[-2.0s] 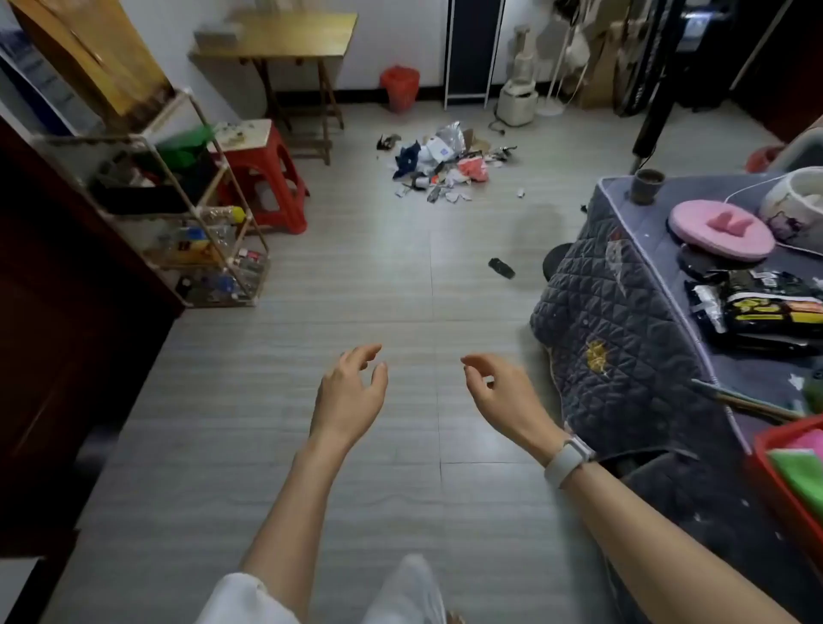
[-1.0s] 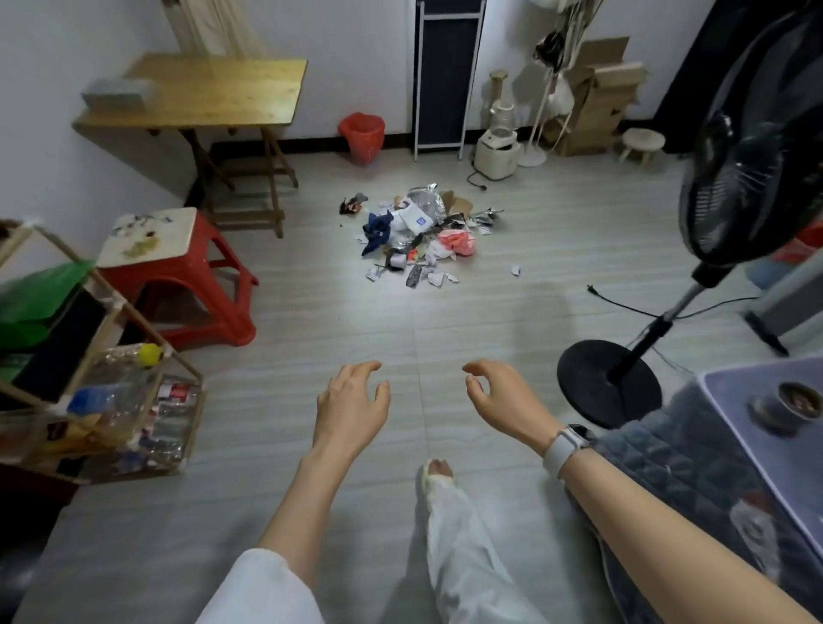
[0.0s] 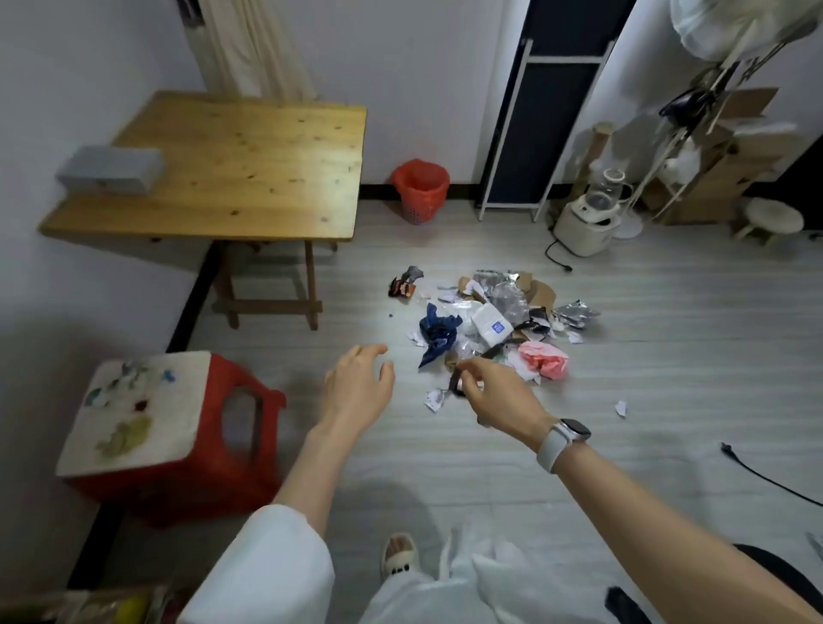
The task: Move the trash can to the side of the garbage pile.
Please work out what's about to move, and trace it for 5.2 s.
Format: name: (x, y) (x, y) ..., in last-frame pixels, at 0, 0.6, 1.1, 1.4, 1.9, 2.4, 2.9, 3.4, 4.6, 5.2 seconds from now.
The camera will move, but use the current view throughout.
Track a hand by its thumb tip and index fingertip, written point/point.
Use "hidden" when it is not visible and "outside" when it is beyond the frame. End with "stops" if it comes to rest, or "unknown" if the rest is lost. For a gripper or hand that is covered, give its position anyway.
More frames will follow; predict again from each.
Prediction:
trash can with red liner: (420, 188) (420, 188) (420, 188) (420, 188) (420, 188) (420, 188) (423, 192) (446, 164) (560, 215) (647, 251)
left hand: (384, 361)/(381, 346) (398, 180)/(396, 177) (404, 127)/(403, 127) (406, 96)/(406, 98) (413, 94)/(410, 96) (407, 154)/(401, 156) (401, 172)/(397, 173) (419, 125)/(420, 127) (606, 147)/(616, 154) (729, 177)/(740, 187)
right hand: (467, 370)/(457, 368) (443, 191)/(440, 194) (444, 132)/(443, 137) (441, 101)/(440, 107) (453, 97)/(452, 101) (452, 155)/(453, 157) (448, 178)/(450, 177) (476, 143)/(481, 144) (571, 187)/(583, 198) (663, 205)/(668, 219)

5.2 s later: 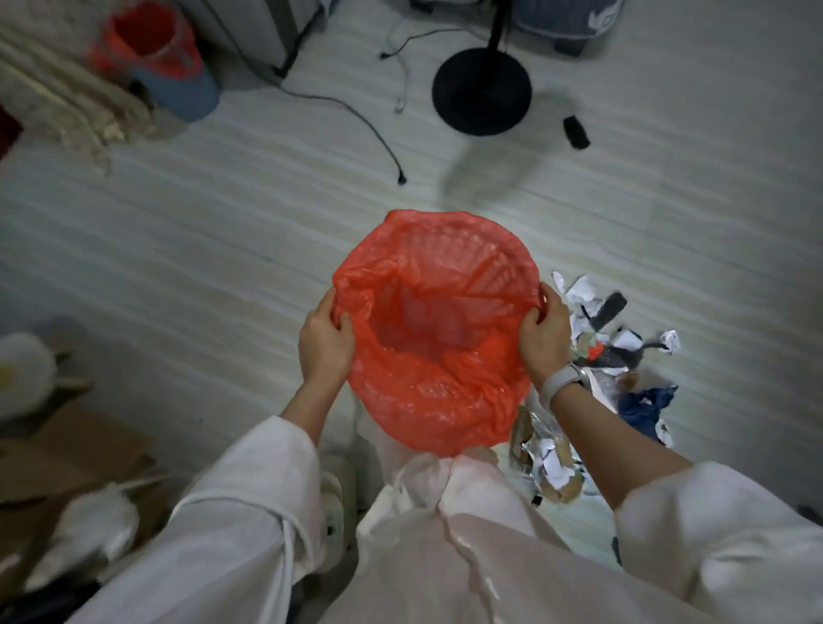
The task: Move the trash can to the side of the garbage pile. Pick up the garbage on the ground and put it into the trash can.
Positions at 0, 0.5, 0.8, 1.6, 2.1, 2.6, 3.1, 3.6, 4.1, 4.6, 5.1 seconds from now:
trash can with red liner: (437, 331) (441, 199) (469, 184) (518, 258) (519, 252) stops
silver and black foil snack wrapper: (438, 372) (438, 372) (438, 372) (438, 372) (438, 372) (438, 372) (438, 372) (438, 385) (476, 375) (551, 247) (525, 236)
crumpled white tissue: hidden hidden hidden hidden (462, 372) (462, 372) (462, 372) (462, 372) (488, 361) (559, 238) hidden
left hand: (343, 307)/(341, 281) (391, 90)/(402, 79) (459, 57)/(481, 53) (545, 196)/(564, 186) (537, 205)/(553, 195) (448, 283)/(463, 293) (467, 343)/(477, 353) (447, 341)/(456, 370) (485, 352)/(493, 363) (551, 238)/(565, 235) (546, 221)/(558, 225)
right hand: (533, 310)/(538, 283) (520, 193)/(536, 184) (530, 185)/(554, 189) (512, 267)/(536, 277) (501, 272)/(519, 279) (421, 322)/(428, 330) (439, 349)/(451, 374) (440, 388)/(451, 397) (472, 378)/(479, 387) (548, 250)/(571, 264) (518, 241)/(526, 243)

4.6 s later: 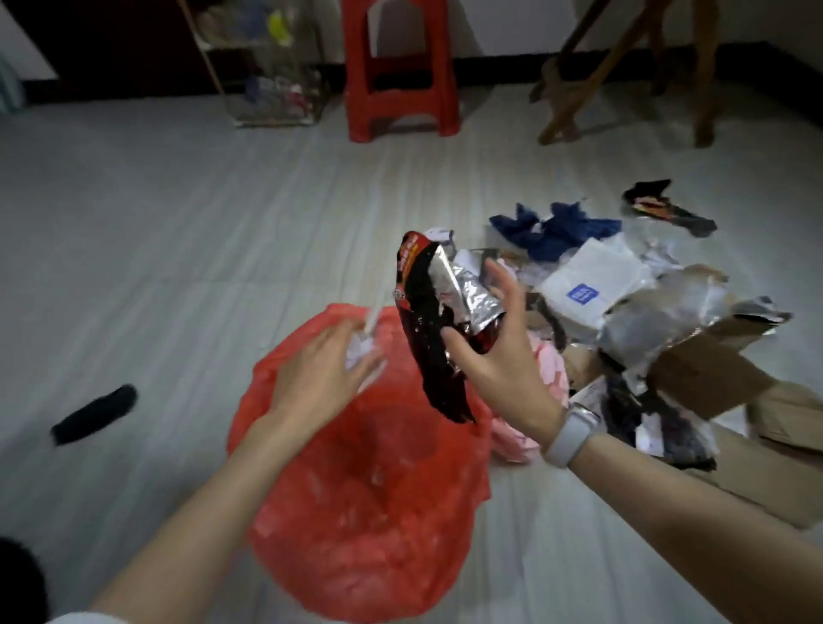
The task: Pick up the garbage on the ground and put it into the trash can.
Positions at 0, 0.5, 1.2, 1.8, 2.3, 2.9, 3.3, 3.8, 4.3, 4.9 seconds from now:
trash can with red liner: (364, 463) (364, 463) (364, 463) (364, 463) (364, 463) (364, 463) (379, 403) (381, 319) stops
silver and black foil snack wrapper: (441, 319) (367, 429) (386, 428) (386, 428) (386, 428) (386, 428) hidden hidden hidden hidden
crumpled pink paper: (540, 386) (540, 386) (528, 387) (559, 296) (380, 334) (375, 425) (410, 326) stops
small brown tape scrap: (568, 447) (568, 447) (568, 447) (548, 374) hidden hidden hidden (376, 354) stops
small white paper scrap: (616, 538) (616, 538) (616, 538) (616, 538) (616, 538) (616, 538) (616, 538) (616, 538) (389, 561) (376, 313)
left hand: (384, 351)/(364, 330) (332, 381)/(336, 356) (528, 356)/(513, 321) (608, 324)/(558, 236) (374, 340)/(371, 265) (434, 444)/(423, 410) (380, 371)/(377, 356) (389, 419)/(382, 385) (388, 573)/(393, 545) (409, 327)/(402, 304)
right hand: (444, 330)/(475, 264) (384, 441)/(375, 426) (546, 425)/(511, 377) (571, 299)/(577, 292) (452, 281)/(442, 285) (439, 351)/(423, 311) (465, 327)/(449, 294) (474, 310)/(476, 290) (504, 575)/(455, 519) (471, 395)/(448, 386)

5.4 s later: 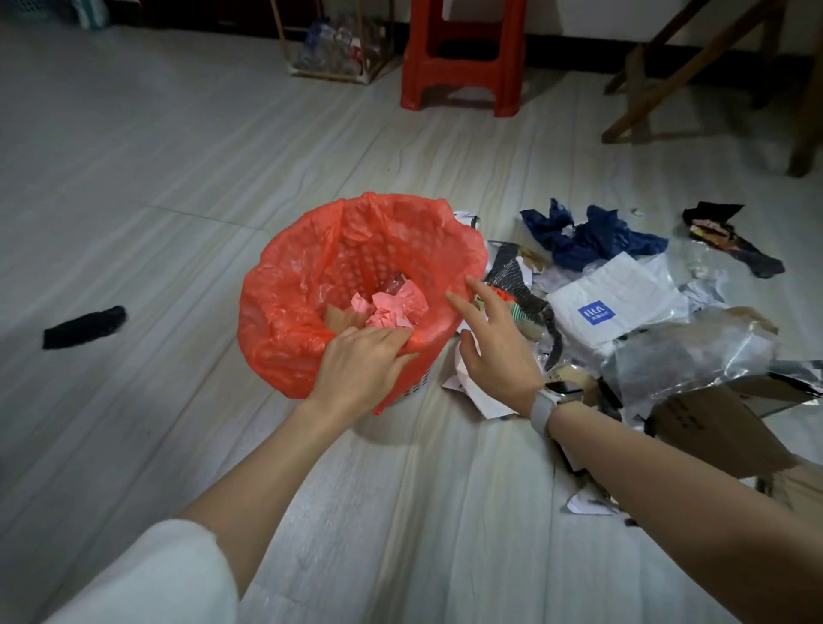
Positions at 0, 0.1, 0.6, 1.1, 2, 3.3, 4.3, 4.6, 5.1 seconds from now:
trash can with red liner: (363, 296) (368, 307) (378, 339) stops
clear plastic bag: (688, 360) (688, 360) (688, 360) (654, 293) (544, 231) (422, 322) stops
white packet with blue logo: (610, 302) (610, 302) (610, 302) (610, 302) hidden (595, 291) (723, 270) (743, 279) (744, 254)
crumpled black plastic: (606, 450) (606, 450) (606, 450) (606, 450) (606, 450) (606, 450) (626, 380) (629, 395) (645, 315)
left hand: (414, 354)/(402, 350) (417, 371)/(406, 362) (570, 463)/(582, 435) (658, 338)/(640, 265) (529, 242)/(527, 219) (566, 251)/(570, 229) (611, 386)/(619, 354) (627, 431)/(634, 374) (632, 323)/(642, 294)
right hand: (468, 327)/(447, 291) (477, 337)/(454, 310) (658, 402)/(644, 358) (763, 278)/(753, 283) (602, 210)/(589, 200) (577, 328)/(592, 278) (734, 291)/(734, 293) (756, 298)/(757, 300) (775, 274)/(767, 278)

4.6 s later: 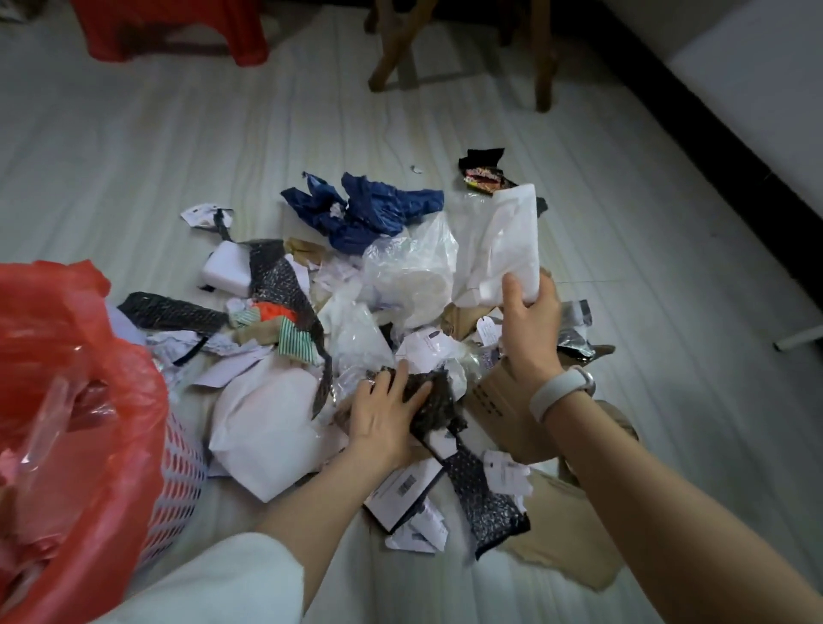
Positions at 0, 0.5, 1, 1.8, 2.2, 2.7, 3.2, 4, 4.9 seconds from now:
white packet with blue logo: (499, 247) (492, 220) (65, 113) (42, 464) (18, 454) stops
crumpled black plastic: (431, 399) (413, 316) (21, 369) outside stops
white card with black border: (404, 489) (404, 489) (404, 489) (404, 489) (404, 489) (404, 489) (417, 491) (409, 506) (366, 517)
black bubble wrap piece: (484, 499) (484, 499) (484, 499) (484, 499) (484, 499) (484, 499) (460, 477) (503, 449) (434, 445)
left hand: (436, 444)/(431, 373) (398, 333)/(400, 294) outside outside (3, 290)/(41, 235) (417, 504)/(385, 439) (433, 540)/(410, 483) (427, 553)/(416, 482) (347, 603)/(365, 518)
right hand: (510, 271)/(512, 272) (517, 246)/(513, 249) (76, 182)/(76, 146) outside (188, 218)/(132, 204) (472, 518)/(477, 477) (478, 513)/(483, 461) (518, 492)/(516, 493) (460, 464)/(456, 441)

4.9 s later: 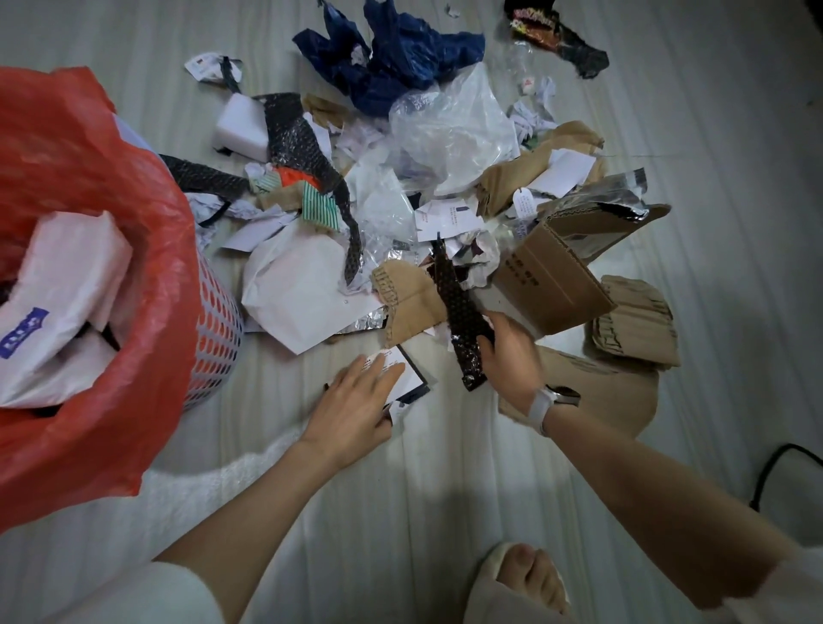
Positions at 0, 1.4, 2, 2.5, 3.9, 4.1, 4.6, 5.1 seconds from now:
white card with black border: (393, 377) (362, 388) (170, 39) outside outside outside hidden hidden
black bubble wrap piece: (460, 315) (434, 378) outside outside (39, 343) (39, 343) (39, 343) hidden
long black bubble wrap strip: (302, 148) (302, 148) (302, 148) (302, 148) (302, 148) (302, 148) (329, 159) (386, 171)
left hand: (377, 440)/(393, 375) (324, 368)/(336, 352) outside outside (322, 157)/(332, 124) (336, 241)/(331, 204) (372, 235)/(355, 189) (411, 188)/(413, 158)
right hand: (486, 332)/(483, 313) (464, 374)/(455, 365) (289, 24)/outside outside (394, 207)/(385, 186) (346, 247)/(360, 196) (427, 249)/(429, 230) (484, 154)/(497, 135)

